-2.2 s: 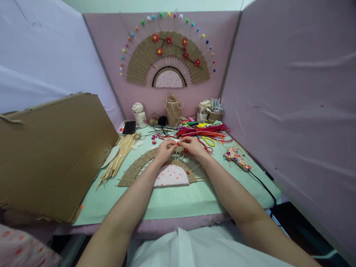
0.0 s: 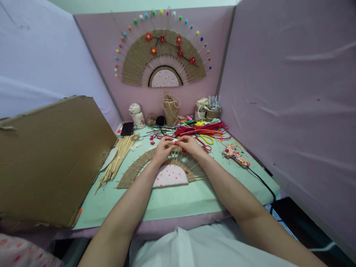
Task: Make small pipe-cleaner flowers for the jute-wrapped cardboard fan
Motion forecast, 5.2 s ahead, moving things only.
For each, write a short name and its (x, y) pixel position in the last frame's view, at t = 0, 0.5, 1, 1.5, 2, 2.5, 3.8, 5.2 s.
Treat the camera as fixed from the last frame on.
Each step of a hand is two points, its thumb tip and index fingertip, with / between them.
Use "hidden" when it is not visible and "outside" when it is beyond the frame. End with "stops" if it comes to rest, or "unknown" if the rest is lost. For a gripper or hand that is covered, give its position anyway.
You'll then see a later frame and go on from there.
left hand: (176, 145)/(176, 145) (176, 144)/(176, 144) (174, 142)/(174, 144) (174, 143)/(174, 144) (172, 143)/(173, 145) (173, 143)/(173, 146) (171, 141)/(171, 140) (174, 145)/(175, 145)

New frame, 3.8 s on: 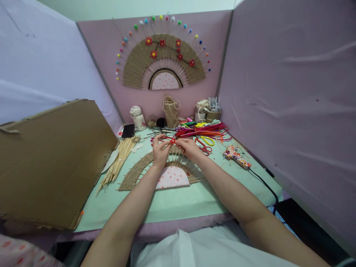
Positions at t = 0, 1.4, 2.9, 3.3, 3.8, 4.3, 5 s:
small red pipe-cleaner flower: (172, 141) (176, 147) (178, 148) stops
left hand: (172, 142)/(172, 141) (175, 146)/(175, 147) (123, 133)/(127, 135) (137, 135)/(139, 139) (137, 137)/(139, 137) (138, 142)/(129, 132) (142, 141)/(142, 135)
right hand: (175, 140)/(175, 143) (176, 143)/(177, 147) (187, 135)/(185, 136) (206, 125)/(206, 122) (211, 125)/(213, 122) (184, 128)/(184, 128) (170, 136)/(171, 137)

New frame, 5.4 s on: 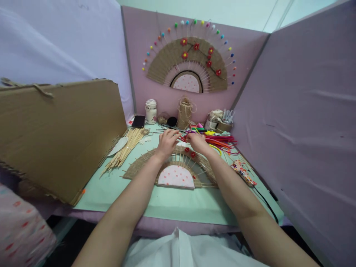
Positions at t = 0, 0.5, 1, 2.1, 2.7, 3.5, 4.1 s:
short red pipe cleaner: (182, 138) (187, 139) (190, 144) (191, 151) (193, 151) (190, 152) (190, 148)
left hand: (178, 140)/(182, 134) (183, 142)/(184, 142) (187, 145)/(188, 145) (193, 147)/(190, 147) (194, 149)/(194, 148) (194, 148)/(191, 148) (190, 149)/(190, 148)
right hand: (187, 139)/(187, 142) (194, 141)/(191, 142) (192, 147)/(190, 148) (192, 146)/(194, 146) stops

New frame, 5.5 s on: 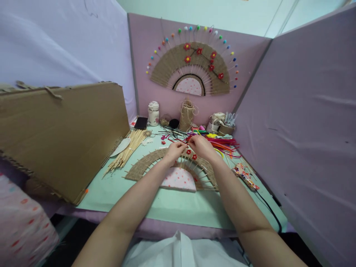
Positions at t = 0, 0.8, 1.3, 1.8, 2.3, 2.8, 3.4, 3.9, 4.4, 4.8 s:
short red pipe cleaner: (187, 143) (190, 148) (188, 154) (191, 151) (191, 150) (191, 156) (191, 155) (192, 155) (192, 156) (191, 151)
left hand: (188, 145)/(188, 148) (190, 147)/(189, 150) (193, 151)/(189, 151) (192, 151)/(194, 148) (191, 148)/(192, 150) (194, 151)/(192, 153) (193, 150)/(193, 153) (194, 150)/(193, 152) (195, 153)/(193, 155) (192, 146)/(190, 145)
right hand: (190, 142)/(190, 145) (192, 148)/(190, 149) (191, 148)/(191, 147) (192, 146)/(193, 146) (192, 146)/(192, 147) (192, 149)/(192, 149) (193, 148)/(192, 149) (193, 149)/(193, 150) (193, 151)/(192, 152) (192, 147)/(191, 150)

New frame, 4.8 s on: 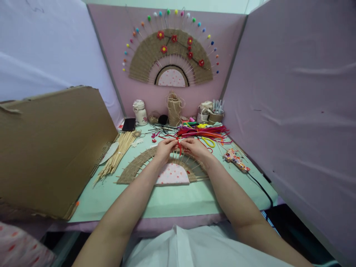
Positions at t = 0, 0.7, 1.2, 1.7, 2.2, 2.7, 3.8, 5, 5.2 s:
left hand: (180, 141)/(178, 140) (182, 145)/(181, 146) (182, 146)/(180, 148) (182, 147)/(180, 151) (181, 146)/(180, 146) (181, 144)/(181, 147) (182, 147)/(182, 149) (180, 142)/(178, 142) (178, 142)/(177, 143)

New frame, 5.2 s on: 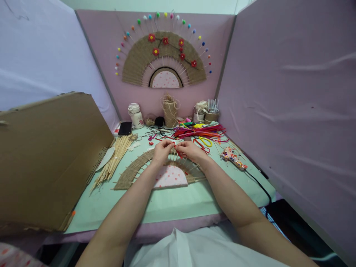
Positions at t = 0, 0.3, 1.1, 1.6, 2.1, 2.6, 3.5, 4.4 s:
short red pipe cleaner: (177, 149) (177, 148) (175, 145) (173, 141) (175, 143) (175, 143) (177, 145) (176, 147)
right hand: (175, 147)/(177, 150) (175, 146)/(177, 148) (176, 142)/(177, 142) (177, 140)/(176, 138) (176, 143)/(174, 145) (176, 144)/(176, 146) (179, 145)/(180, 148) (178, 145)/(175, 146)

